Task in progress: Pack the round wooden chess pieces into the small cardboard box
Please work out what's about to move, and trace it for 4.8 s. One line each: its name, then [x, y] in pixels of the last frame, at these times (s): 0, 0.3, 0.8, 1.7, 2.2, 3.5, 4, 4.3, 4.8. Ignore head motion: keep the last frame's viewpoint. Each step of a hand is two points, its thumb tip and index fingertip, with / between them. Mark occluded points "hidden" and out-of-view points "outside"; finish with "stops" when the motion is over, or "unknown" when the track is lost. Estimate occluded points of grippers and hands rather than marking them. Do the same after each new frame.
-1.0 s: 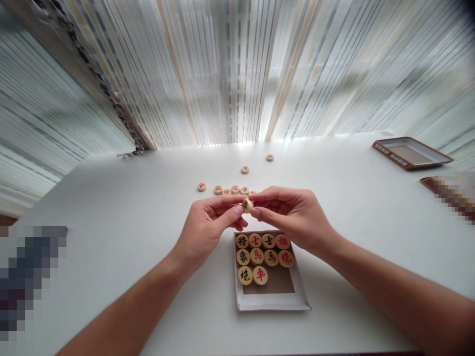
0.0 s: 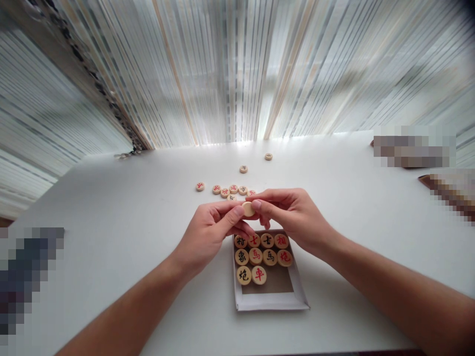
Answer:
round wooden chess piece with black 車: [249, 209] [247, 208] [250, 209] [249, 208] [247, 209] [285, 257] [274, 279] [273, 276] [273, 275]
left hand: [254, 209]/[265, 208] [251, 208]/[261, 210] [256, 213]/[263, 208] [254, 214]/[262, 205] [251, 209]/[262, 204] [233, 197]/[243, 203] [231, 198]/[245, 203] [233, 199]/[245, 202] [229, 196]/[232, 194]
right hand: [248, 205]/[245, 204] [244, 219]/[241, 202] [244, 222]/[247, 206] [241, 226]/[240, 203] [246, 222]/[239, 201] [288, 262]/[285, 259] [280, 281]/[277, 289] [277, 277]/[281, 291] [280, 252]/[280, 258]

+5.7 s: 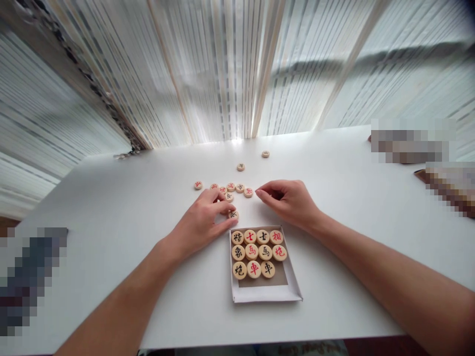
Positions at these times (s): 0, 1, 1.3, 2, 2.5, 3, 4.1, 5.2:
round wooden chess piece with black 車: [233, 215] [244, 205] [244, 204] [248, 196] [247, 197] [246, 197] [250, 196] [254, 200]
left hand: [236, 218]/[237, 215] [245, 208]/[247, 198] [245, 205]/[248, 200] [251, 193]/[251, 191] [253, 196]/[255, 195] [253, 198]/[254, 194] [255, 203]/[257, 191] [255, 208]/[260, 192]
right hand: [258, 192]/[256, 197] [244, 215]/[247, 204] [243, 209]/[248, 208] [245, 196]/[248, 199] [245, 200]/[248, 202] [243, 201]/[247, 203] [244, 206]/[250, 200] [244, 215]/[254, 209]

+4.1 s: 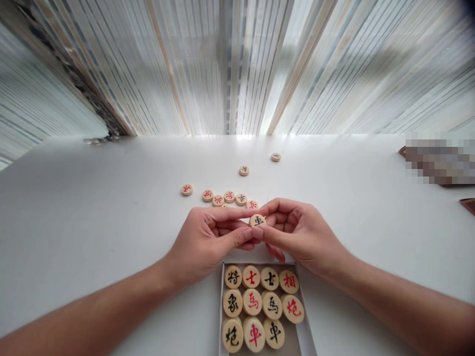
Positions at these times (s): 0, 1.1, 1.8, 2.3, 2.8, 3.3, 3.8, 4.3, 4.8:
left hand: [263, 233]/[265, 211] [262, 238]/[270, 215] [265, 241]/[270, 216] [266, 239]/[267, 217] [258, 226]/[256, 217] [256, 225]/[255, 212] [259, 226]/[252, 208] [255, 222]/[253, 207] [256, 220]/[256, 207]
right hand: [248, 241]/[255, 222] [246, 252]/[260, 237] [249, 238]/[258, 243] [251, 243]/[239, 222] [248, 236]/[250, 223] [249, 233]/[246, 216] [251, 233]/[248, 212] [255, 221]/[246, 204] [258, 219]/[248, 204]

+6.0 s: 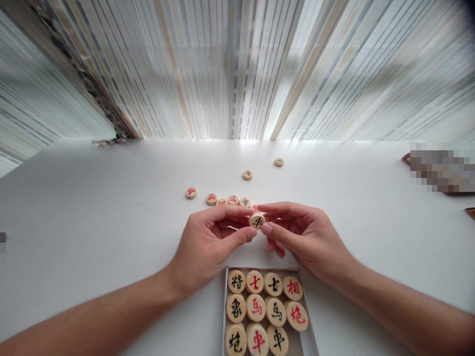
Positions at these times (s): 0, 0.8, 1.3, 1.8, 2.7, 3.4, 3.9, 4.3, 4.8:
round wooden chess piece with black 車: [257, 222] [260, 229] [262, 228] [263, 232] [260, 232] [262, 229] [260, 236] [259, 225] [257, 226]
left hand: [261, 233]/[258, 215] [263, 230]/[275, 223] [264, 229]/[268, 219] [268, 238]/[275, 221] [274, 246]/[283, 222] [264, 231]/[269, 216] [265, 241]/[277, 229] [264, 227]/[258, 219] [260, 223]/[256, 220]
right hand: [257, 233]/[254, 213] [252, 251]/[259, 226] [252, 249]/[260, 230] [255, 238]/[263, 239] [253, 243]/[264, 244] [254, 259]/[256, 235] [253, 248]/[260, 247] [259, 233]/[251, 222] [256, 241]/[252, 222]

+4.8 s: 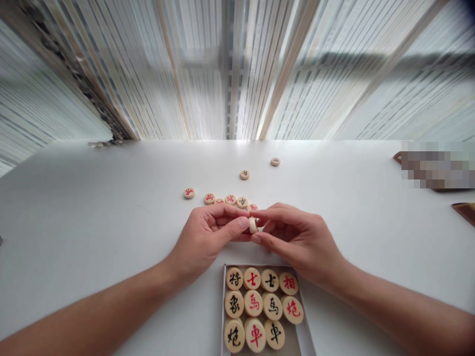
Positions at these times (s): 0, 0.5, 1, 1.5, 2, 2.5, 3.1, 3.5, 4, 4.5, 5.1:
round wooden chess piece with black 車: [253, 224] [255, 231] [260, 239] [297, 328] [277, 342] stops
left hand: [256, 221]/[252, 218] [257, 225]/[256, 212] [247, 219]/[256, 210] [248, 224]/[256, 217] [249, 228]/[257, 223] [248, 229]/[258, 223] [214, 202]/[227, 211] [214, 196]/[217, 200] [213, 198]/[218, 201] [197, 191]/[207, 191] [205, 201]/[217, 199]
right hand: [252, 238]/[248, 220] [252, 244]/[252, 228] [259, 251]/[259, 236] [302, 337]/[297, 325] [287, 354]/[282, 332] [287, 353]/[279, 337] [270, 184]/[265, 186] [259, 193]/[256, 192] [257, 200]/[253, 198] [256, 203]/[253, 201] [254, 203]/[254, 202]

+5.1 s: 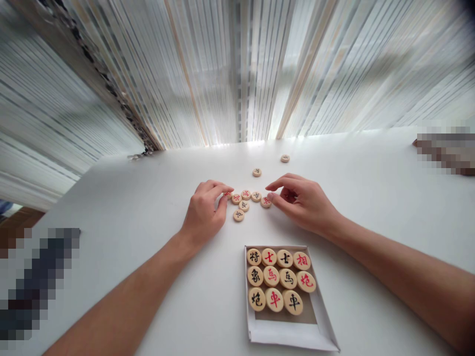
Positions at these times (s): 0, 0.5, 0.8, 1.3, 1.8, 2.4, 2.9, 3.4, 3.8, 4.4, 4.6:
round wooden chess piece with red 兵: [236, 198] [236, 198] [236, 194] [254, 211] [257, 211] [258, 211] [258, 210] [257, 207] [258, 208] [260, 213] [262, 213]
left hand: [225, 195]/[235, 193] [236, 201]/[241, 196] [238, 198]/[238, 192] [261, 218]/[256, 208] [258, 212]/[258, 208] [258, 214]/[260, 210] [260, 216]/[264, 200] [260, 213]/[262, 199] [263, 216]/[262, 203] [266, 226]/[276, 208] [266, 224]/[271, 206]
right hand: [268, 194]/[268, 194] [269, 196]/[266, 194] [271, 193]/[268, 194] [252, 213]/[249, 217] [251, 221]/[249, 216] [252, 220]/[256, 219] [257, 212]/[266, 226] [259, 214]/[261, 222] [256, 224]/[256, 221] [252, 219]/[263, 228] [255, 210]/[260, 232]

